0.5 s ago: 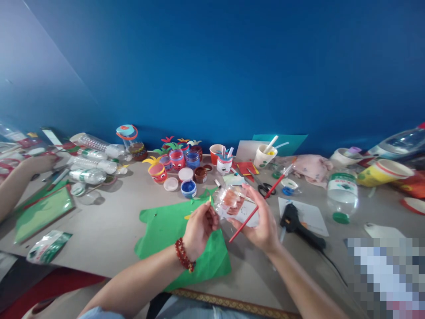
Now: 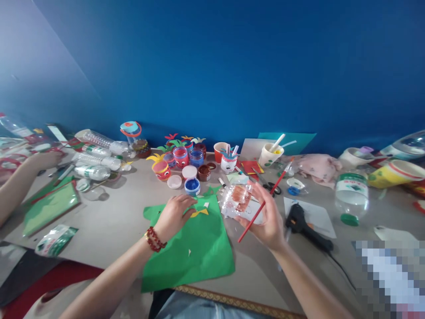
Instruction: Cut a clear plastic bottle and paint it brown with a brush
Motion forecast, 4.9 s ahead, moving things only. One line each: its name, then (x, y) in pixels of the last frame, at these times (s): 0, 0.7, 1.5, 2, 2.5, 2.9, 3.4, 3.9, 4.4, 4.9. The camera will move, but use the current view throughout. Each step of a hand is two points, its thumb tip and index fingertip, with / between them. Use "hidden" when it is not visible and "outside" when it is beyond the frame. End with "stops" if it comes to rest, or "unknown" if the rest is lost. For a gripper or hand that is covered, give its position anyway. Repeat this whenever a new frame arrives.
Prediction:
left hand: (195, 208)/(196, 208) (195, 233)/(214, 231) (191, 223)/(204, 219) (151, 205)/(152, 200) (152, 204)/(153, 203) (158, 212)/(161, 211) (161, 223)/(169, 211) (166, 233)/(169, 211) (168, 241)/(168, 205) (171, 241)/(170, 205)
right hand: (237, 217)/(257, 185) (237, 218)/(257, 186) (238, 217)/(257, 186) (238, 218)/(256, 185) (238, 218)/(257, 186) (237, 217)/(254, 186) (237, 215)/(250, 186) stops

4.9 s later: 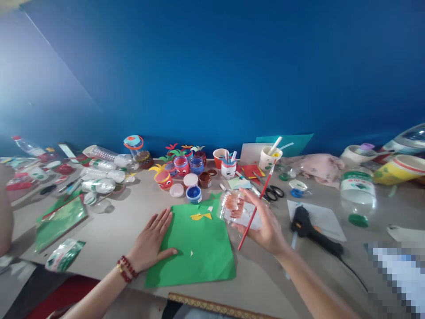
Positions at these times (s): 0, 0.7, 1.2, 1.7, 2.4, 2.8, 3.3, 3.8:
cut clear plastic bottle piece with brown paint: (232, 206) (234, 212) (233, 208) (233, 206) (230, 216) (228, 215) (216, 200) (211, 198)
long red paintbrush: (258, 205) (259, 209) (256, 207) (255, 206) (254, 219) (250, 216) (287, 221) (300, 202)
left hand: (176, 251)/(174, 215) (163, 228)/(166, 216) (153, 211)/(157, 201) (185, 255)/(192, 229) (221, 251)/(218, 196) (223, 243)/(222, 196) (216, 222)/(207, 186) (213, 216)/(204, 184)
right hand: (235, 224)/(247, 192) (236, 225)/(246, 193) (237, 222)/(245, 192) (237, 220)/(245, 190) (235, 240)/(240, 199) (234, 239)/(236, 196) (274, 206)/(261, 190) (281, 194)/(274, 195)

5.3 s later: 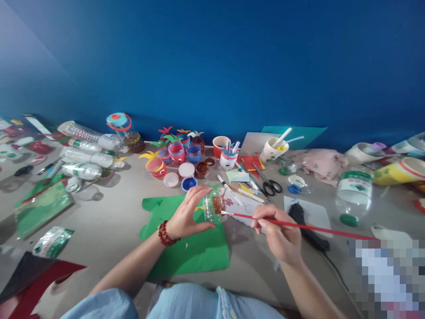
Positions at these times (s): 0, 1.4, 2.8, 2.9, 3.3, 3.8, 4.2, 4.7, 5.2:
long red paintbrush: (297, 225) (307, 222) (305, 225) (300, 227) (292, 227) (302, 229) (304, 228) (292, 228) (301, 229)
right hand: (259, 218)/(256, 221) (270, 216)/(268, 218) (271, 217)/(268, 220) (265, 220)/(263, 222) (259, 220)/(256, 225) (265, 221)/(262, 224) (266, 219)/(263, 222) (259, 222)/(257, 226) (264, 222)/(262, 224)

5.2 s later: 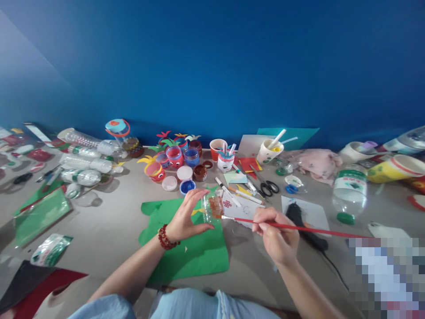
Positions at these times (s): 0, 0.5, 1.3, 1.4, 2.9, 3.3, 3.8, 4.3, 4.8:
long red paintbrush: (295, 228) (301, 226) (288, 228) (293, 227) (284, 225) (290, 227) (291, 228) (294, 228) (284, 230)

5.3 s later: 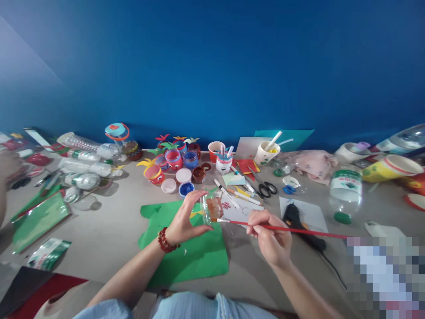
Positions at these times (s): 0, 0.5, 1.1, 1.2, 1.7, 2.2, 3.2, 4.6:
long red paintbrush: (281, 229) (287, 229) (286, 228) (282, 229) (283, 228) (291, 227) (296, 225) (282, 218)
left hand: (213, 231)/(207, 195) (213, 231)/(206, 195) (213, 232)/(206, 194) (213, 231)/(206, 194) (213, 231)/(206, 194) (211, 231)/(203, 193) (211, 231)/(203, 193) (206, 230)/(196, 191)
right hand: (255, 225)/(252, 229) (257, 223)/(254, 227) (258, 224)/(256, 227) (256, 224)/(253, 227) (257, 224)/(255, 227) (262, 222)/(260, 224) (266, 221)/(263, 223) (265, 216)/(262, 218)

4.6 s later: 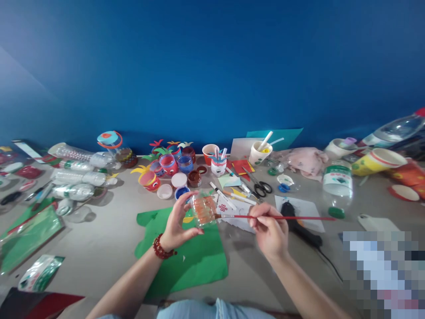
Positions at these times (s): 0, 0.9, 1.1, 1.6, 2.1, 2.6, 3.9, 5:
cut clear plastic bottle piece with brown paint: (204, 209) (204, 210) (204, 210) (208, 213) (210, 216) stops
long red paintbrush: (275, 217) (275, 216) (274, 215) (275, 218) (276, 217) (275, 217) (278, 219) (276, 228)
left hand: (201, 235)/(190, 195) (201, 235)/(189, 195) (202, 235)/(190, 195) (205, 238)/(194, 197) (207, 240)/(199, 199) (209, 241)/(200, 200) (211, 241)/(203, 201) (213, 240)/(206, 201)
right hand: (259, 217)/(256, 218) (260, 215)/(257, 216) (259, 214)/(256, 215) (258, 217)/(256, 218) (257, 215)/(256, 216) (256, 214)/(254, 215) (259, 216)/(257, 216) (250, 222)/(247, 225)

